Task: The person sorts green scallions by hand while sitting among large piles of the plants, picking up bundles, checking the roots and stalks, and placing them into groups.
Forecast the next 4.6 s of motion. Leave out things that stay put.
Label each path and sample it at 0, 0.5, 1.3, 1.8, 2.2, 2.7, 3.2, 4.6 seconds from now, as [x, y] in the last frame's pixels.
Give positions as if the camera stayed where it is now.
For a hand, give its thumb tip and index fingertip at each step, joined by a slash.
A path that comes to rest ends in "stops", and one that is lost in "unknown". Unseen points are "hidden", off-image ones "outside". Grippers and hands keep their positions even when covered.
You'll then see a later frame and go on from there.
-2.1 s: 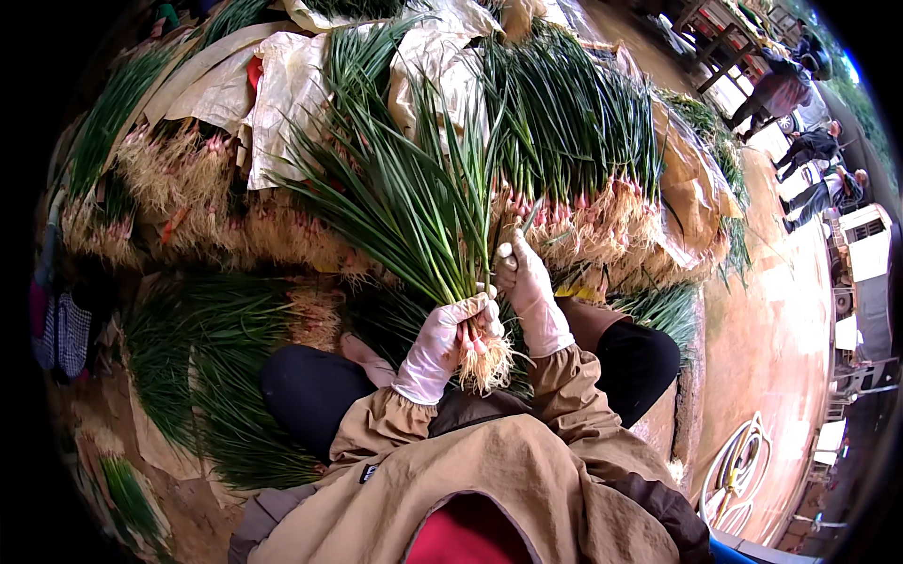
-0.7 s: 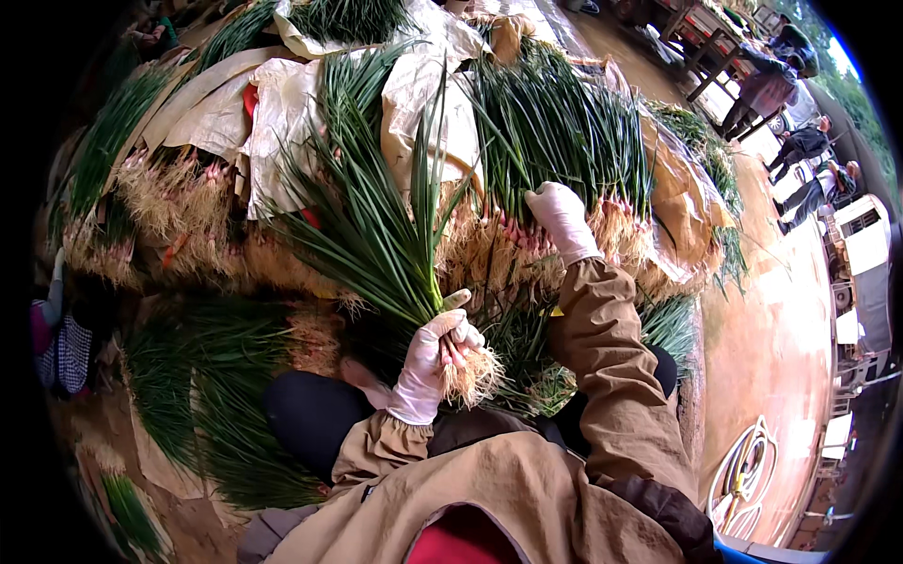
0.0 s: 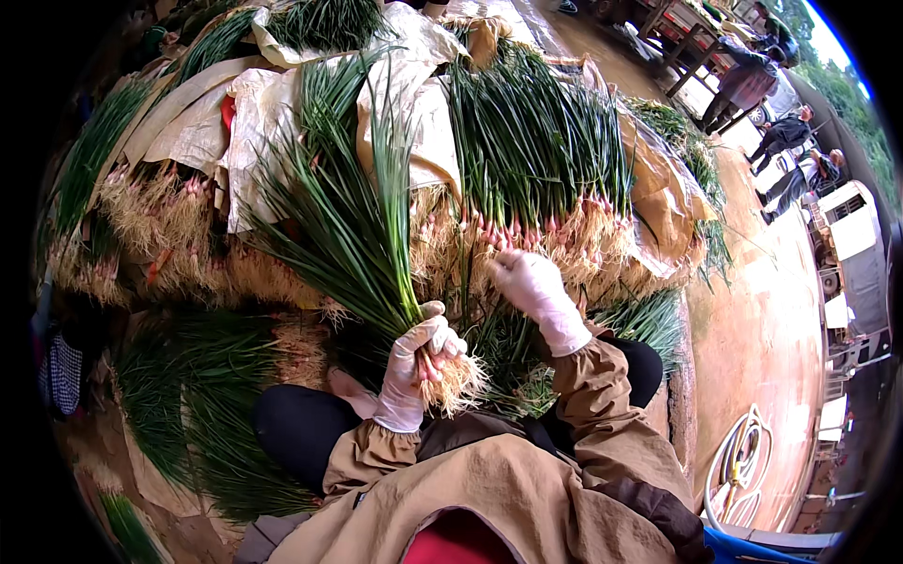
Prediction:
bunch of green scallions: [378, 268] [396, 275] [402, 287] [404, 274] [405, 275] [390, 270] [407, 273] [398, 263]
single green scallion: hidden [503, 258] [476, 277] [476, 274] [654, 279] hidden hidden hidden
left hand: [430, 322]/[441, 308] [454, 327]/[463, 319] [450, 329]/[456, 324] [456, 334]/[460, 327] [461, 337]/[464, 326] [448, 331]/[451, 323] [464, 323]/[475, 329] [456, 326]/[466, 333]
right hand: [486, 264]/[498, 272] [501, 269]/[493, 275] [470, 306]/[453, 319] [497, 318]/[518, 330] [648, 286]/[641, 274] [623, 252]/[624, 251] [468, 293]/[474, 300] [466, 286]/[471, 300]

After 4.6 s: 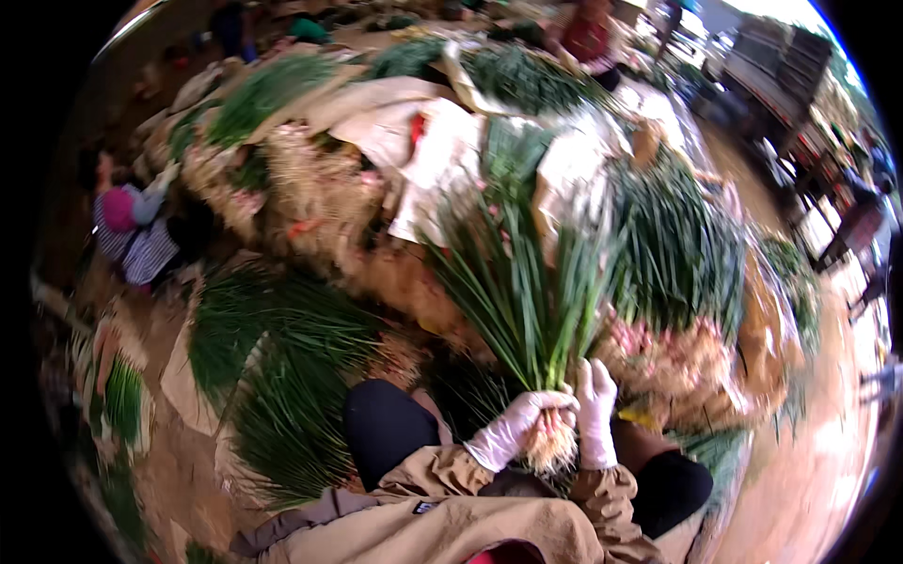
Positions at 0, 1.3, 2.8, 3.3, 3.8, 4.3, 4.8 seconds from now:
bunch of green scallions: [536, 324] [514, 316] [534, 337] [517, 331] [523, 322] [529, 330] [533, 337]
left hand: [563, 395]/[569, 403] [547, 393]/[568, 370] [563, 403]/[568, 417] [539, 395]/[560, 357] [561, 395]/[567, 394] [575, 400]/[578, 420] [568, 398]/[575, 406]
right hand: [582, 364]/[582, 378] [589, 381]/[596, 375] [573, 361]/[578, 368] [557, 439]/[566, 444] [646, 324]/[643, 333] [591, 370]/[594, 372] [574, 406]/[567, 414]

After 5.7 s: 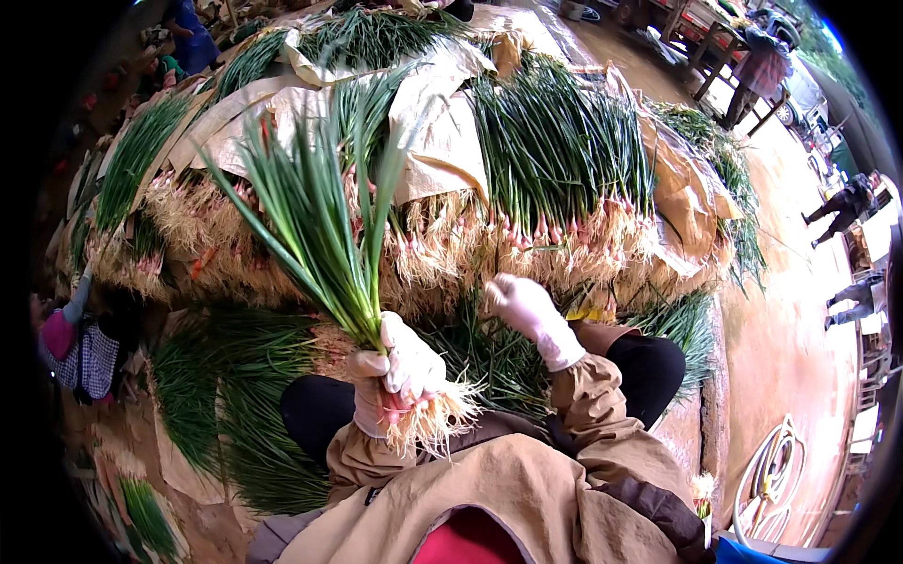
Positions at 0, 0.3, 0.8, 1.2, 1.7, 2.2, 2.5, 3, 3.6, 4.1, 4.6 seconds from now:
bunch of green scallions: [346, 282] [422, 256] [433, 274] [432, 268] [427, 266] [432, 266] [443, 263] [442, 272] [443, 254] [433, 260] [435, 261]
single green scallion: hidden hidden hidden hidden hidden hidden [532, 198] [498, 252] [508, 270] [492, 262] [497, 260]
left hand: [380, 364]/[386, 340] [462, 308]/[476, 291] [484, 321]/[494, 321] [477, 324]/[493, 325] [478, 329]/[487, 325] [472, 330]/[485, 309] [472, 325]/[490, 302] [483, 327]/[500, 320] [464, 329]/[481, 317] [458, 330]/[477, 320] [467, 333]/[485, 325]
right hand: [487, 287]/[494, 285] [531, 217]/[533, 221] [492, 277]/[494, 283] [505, 260]/[482, 272] [490, 269]/[479, 280] [522, 366]/[525, 364] [532, 219]/[546, 224] [497, 298]/[482, 273] [499, 292]/[482, 290] [494, 277]/[485, 295] [496, 294]/[484, 281]

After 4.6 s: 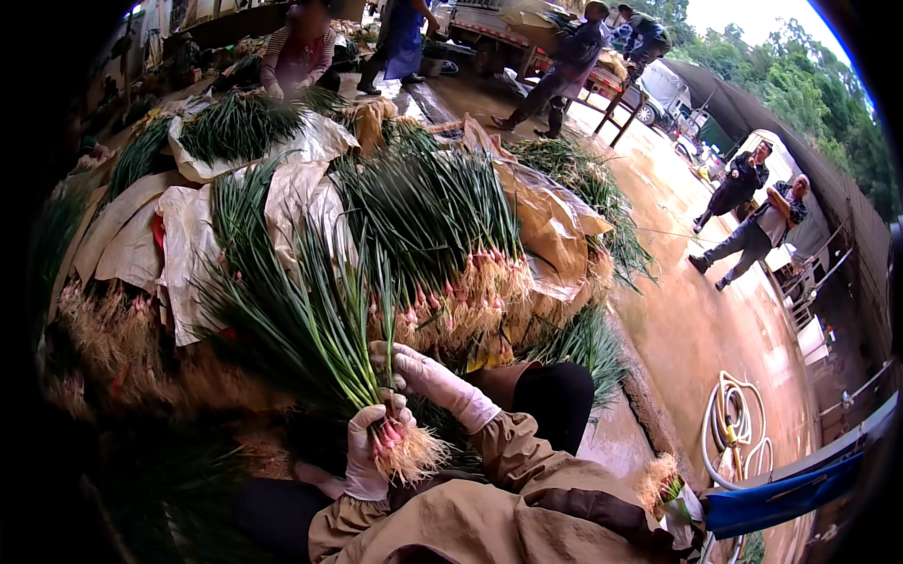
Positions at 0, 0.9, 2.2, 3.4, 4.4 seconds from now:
single green scallion: [388, 338] [389, 324] [572, 316] hidden hidden
right hand: [395, 370]/[381, 360] [386, 347]/[385, 348] [576, 316]/[571, 317] [376, 372]/[378, 374] [368, 362]/[373, 382]

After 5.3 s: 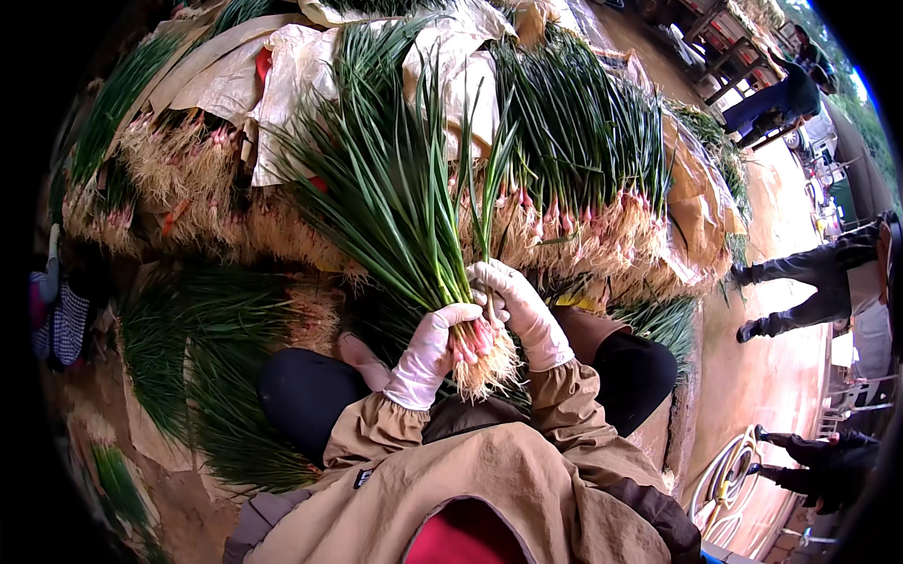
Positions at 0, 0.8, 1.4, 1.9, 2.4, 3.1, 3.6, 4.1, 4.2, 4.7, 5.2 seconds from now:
bunch of green scallions: [416, 240] [424, 248] [426, 243] [429, 245] [422, 234] [423, 240] [426, 239] [423, 245] [435, 242] [432, 235] [423, 231]
single green scallion: hidden hidden hidden hidden [564, 190] [505, 226] [507, 232] [512, 233] [505, 241] [732, 318] hidden
left hand: [474, 305]/[483, 301] [477, 313]/[488, 317] [482, 312]/[494, 326] [476, 314]/[488, 324] [471, 310]/[481, 295] [477, 307]/[487, 298] [470, 317]/[484, 304] [475, 323]/[485, 310] [478, 323]/[487, 311] [477, 321]/[483, 305] [479, 310]/[487, 295]
right hand: [483, 266]/[473, 277] [480, 254]/[495, 247] [484, 254]/[495, 260] [483, 248]/[473, 264] [547, 223]/[554, 233] [486, 274]/[482, 274] [502, 252]/[489, 265] [526, 232]/[515, 244] [478, 300]/[479, 301] [722, 316]/[716, 308] [556, 189]/[564, 196]

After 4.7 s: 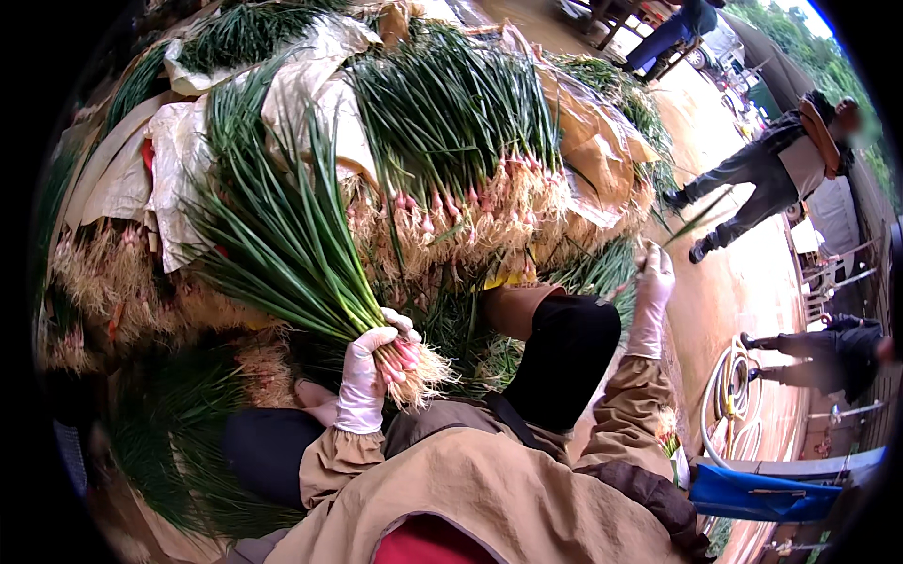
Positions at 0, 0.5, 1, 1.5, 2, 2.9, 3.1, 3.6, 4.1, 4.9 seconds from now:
bunch of green scallions: [322, 268] [313, 266] [322, 273] [328, 281] [323, 279] [326, 272] [335, 269] [332, 278] [304, 278] [333, 273]
left hand: [389, 335]/[391, 318] [387, 324]/[392, 306] [383, 328]/[394, 316] [395, 331]/[407, 335] [376, 336]/[391, 322] [386, 325]/[395, 311] [395, 323]/[403, 316] [381, 331]/[406, 329] [351, 336]/[369, 308] [392, 328]/[408, 337]
right hand: [654, 246]/[646, 241] [436, 180]/[448, 184] [393, 273]/[387, 288] [391, 278]/[398, 275] [397, 284]/[385, 289] [402, 256]/[411, 252] [407, 267]/[409, 266] [387, 260]/[383, 271] [414, 300]/[430, 297] [391, 278]/[392, 279]

